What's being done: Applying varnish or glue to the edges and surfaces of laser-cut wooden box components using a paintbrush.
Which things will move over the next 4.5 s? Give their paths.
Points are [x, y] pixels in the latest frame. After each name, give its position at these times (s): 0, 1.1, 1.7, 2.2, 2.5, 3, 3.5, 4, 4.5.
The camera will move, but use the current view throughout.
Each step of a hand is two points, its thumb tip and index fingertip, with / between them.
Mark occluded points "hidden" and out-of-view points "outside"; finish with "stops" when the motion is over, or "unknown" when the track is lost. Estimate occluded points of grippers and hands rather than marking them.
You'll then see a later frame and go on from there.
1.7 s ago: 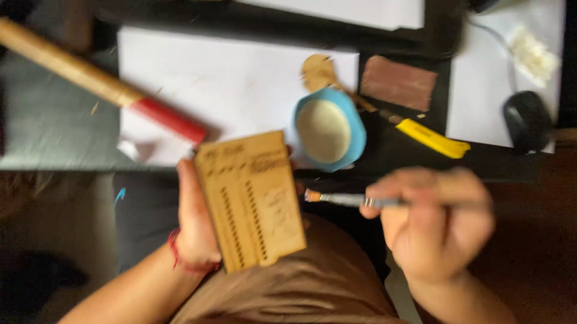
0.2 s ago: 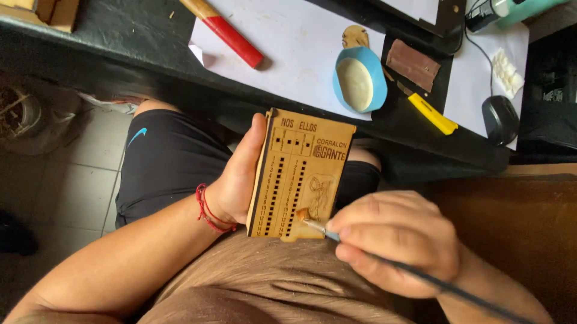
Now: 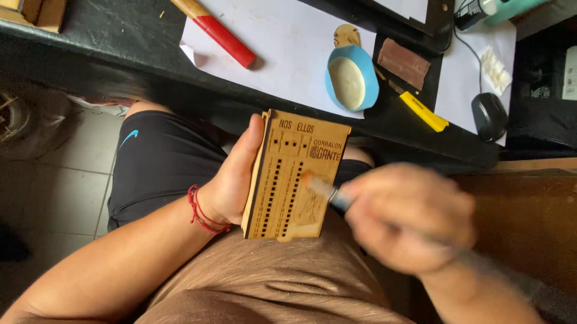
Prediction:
engraved laser-cut wooden box: [296, 176] [293, 193] [293, 197] [294, 195] [296, 196] [297, 195] [294, 199] [296, 196] [297, 190]
black-handled paintbrush: [415, 238] [410, 295] [405, 281] [396, 289] [369, 296] [398, 278] [386, 295] [361, 300] [360, 283]
left hand: [252, 119]/[333, 150] [255, 137]/[326, 173] [262, 145]/[326, 182] [266, 144]/[329, 183] [269, 143]/[332, 186] stops
right hand: [346, 219]/[357, 212] [370, 282]/[377, 262] [354, 273]/[355, 259] [356, 287]/[355, 271] [333, 286]/[339, 272] [358, 278]/[362, 259] [353, 285]/[359, 269] [331, 280]/[336, 269] [323, 282]/[328, 266]

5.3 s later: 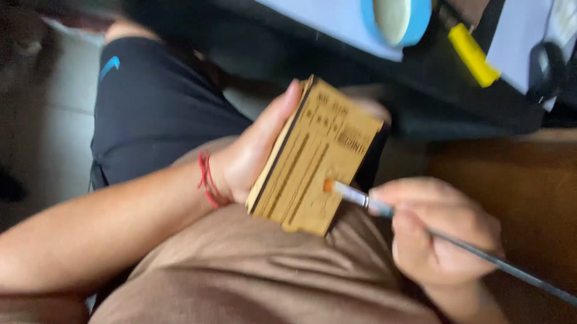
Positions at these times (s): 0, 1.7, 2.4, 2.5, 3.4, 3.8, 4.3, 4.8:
engraved laser-cut wooden box: [315, 157] [298, 158] [303, 162] [304, 164] [310, 166] [308, 163] [309, 160] [289, 152]
black-handled paintbrush: [442, 236] [500, 258] [454, 258] [398, 275] [393, 279] [429, 262] [374, 280] [565, 224]
left hand: [289, 85]/[361, 150] [257, 71]/[366, 125] [269, 81]/[356, 138] [273, 82]/[352, 136] [281, 95]/[347, 144] [283, 86]/[354, 137] [284, 91]/[351, 140] [221, 71]/[344, 111]
right hand: [385, 238]/[396, 228] [551, 285]/[493, 242] [424, 230]/[443, 228] [376, 250]/[394, 232] [341, 262]/[350, 253] [363, 236]/[373, 230] [310, 257]/[326, 246] [548, 193]/[539, 186]

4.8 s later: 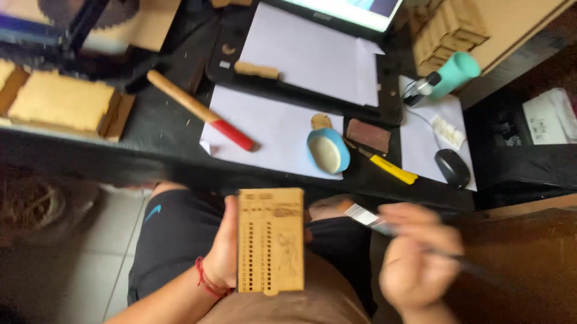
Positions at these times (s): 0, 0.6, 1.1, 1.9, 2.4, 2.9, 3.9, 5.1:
engraved laser-cut wooden box: [271, 241] [294, 217] [308, 190] [280, 191] [301, 166] [293, 131] [270, 205] [334, 202]
black-handled paintbrush: [433, 252] [335, 228] [347, 201] [378, 202] [423, 160] [400, 132] [384, 137] [364, 136]
small blue bowl of white liquid: [328, 150] [328, 150] [328, 150] [328, 150] [328, 150] [328, 150] [349, 131] [321, 142]
left hand: [227, 199]/[304, 210] [253, 181]/[262, 184] [307, 276]/[292, 168] [275, 253]/[270, 174] [295, 200]/[296, 160] [297, 157]/[299, 143] [246, 245]/[264, 189] [311, 249]/[317, 178]
right hand: [415, 235]/[411, 232] [330, 232]/[315, 200] [325, 223]/[321, 195] [358, 205]/[344, 207] [417, 154]/[390, 156] [384, 134]/[375, 137] [385, 133]/[375, 105] [329, 139]/[326, 136]

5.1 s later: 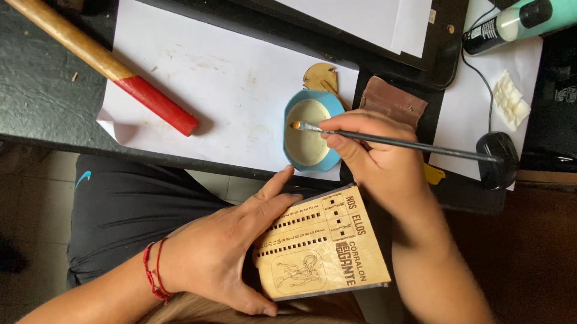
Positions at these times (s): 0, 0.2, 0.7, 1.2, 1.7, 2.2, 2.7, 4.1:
engraved laser-cut wooden box: [317, 245] [321, 240] [321, 238] [273, 235] [228, 274] outside outside [207, 316]
black-handled paintbrush: [388, 141] [379, 143] [381, 130] [481, 163] outside outside outside outside
left hand: [271, 319]/[297, 198] [273, 317]/[299, 197] [276, 313]/[298, 193] outside/[279, 194] outside/[245, 219] outside/[214, 246] outside/[209, 248] outside/[201, 244]
right hand: [326, 135]/[322, 126] [321, 136]/[317, 125] [329, 137]/[325, 138] [467, 157]/[452, 161] outside/[378, 304] outside outside outside

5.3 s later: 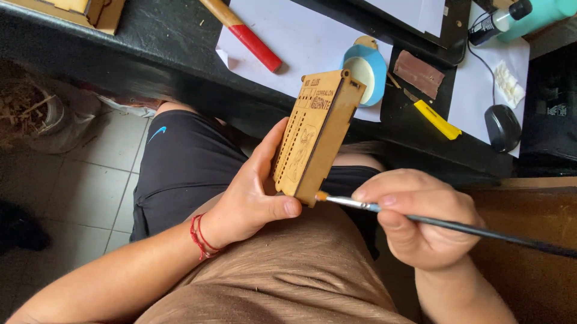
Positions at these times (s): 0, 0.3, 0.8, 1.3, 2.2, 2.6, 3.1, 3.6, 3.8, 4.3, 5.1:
engraved laser-cut wooden box: [317, 137] [317, 135] [316, 138] [323, 149] [328, 165] [332, 170] [333, 173] [333, 173] [328, 179] [326, 174] [331, 165]
black-handled paintbrush: [442, 223] [445, 217] [440, 218] [507, 145] [488, 257] [473, 269] [505, 238] [550, 218] [564, 219] [484, 220] [415, 285]
left hand: [293, 207]/[293, 116] [293, 206]/[294, 117] [288, 214]/[300, 114] [293, 216]/[307, 124] [291, 239]/[315, 131] [299, 245]/[318, 132] [300, 250]/[318, 134] [293, 249]/[323, 137] [280, 241]/[321, 143] [272, 235]/[324, 140] [278, 230]/[312, 134]
right hand: [382, 215]/[386, 205] [386, 210]/[390, 199] [374, 210]/[375, 202] [450, 122]/[452, 119] [426, 213]/[437, 204] [408, 226]/[420, 212] [443, 205]/[453, 189] [481, 197]/[476, 182] [526, 185]/[482, 181] [443, 198]/[443, 187] [353, 263]/[355, 251]

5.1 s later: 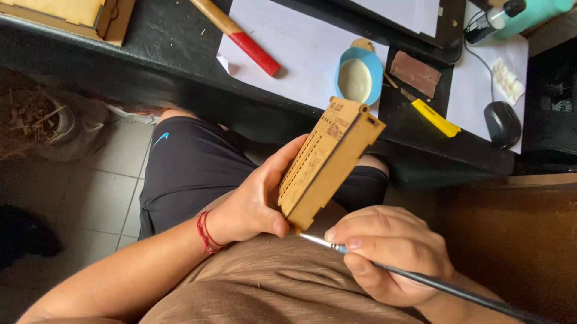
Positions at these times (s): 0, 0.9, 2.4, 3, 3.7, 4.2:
engraved laser-cut wooden box: [329, 163] [321, 174] [364, 198] [327, 171] [318, 166] [319, 163]
black-handled paintbrush: [410, 275] [561, 147] [469, 203] [474, 271] [396, 267] [372, 284]
left hand: [278, 225]/[311, 134] [272, 230]/[317, 144] [252, 235]/[327, 151] [312, 184]/[305, 160] [300, 182]/[300, 164] [298, 184]/[303, 164]
right hand: [351, 255]/[353, 244] [552, 124]/[537, 124] [397, 225]/[453, 189] [457, 236]/[441, 232] [379, 249]/[369, 227] [367, 275]/[355, 249]

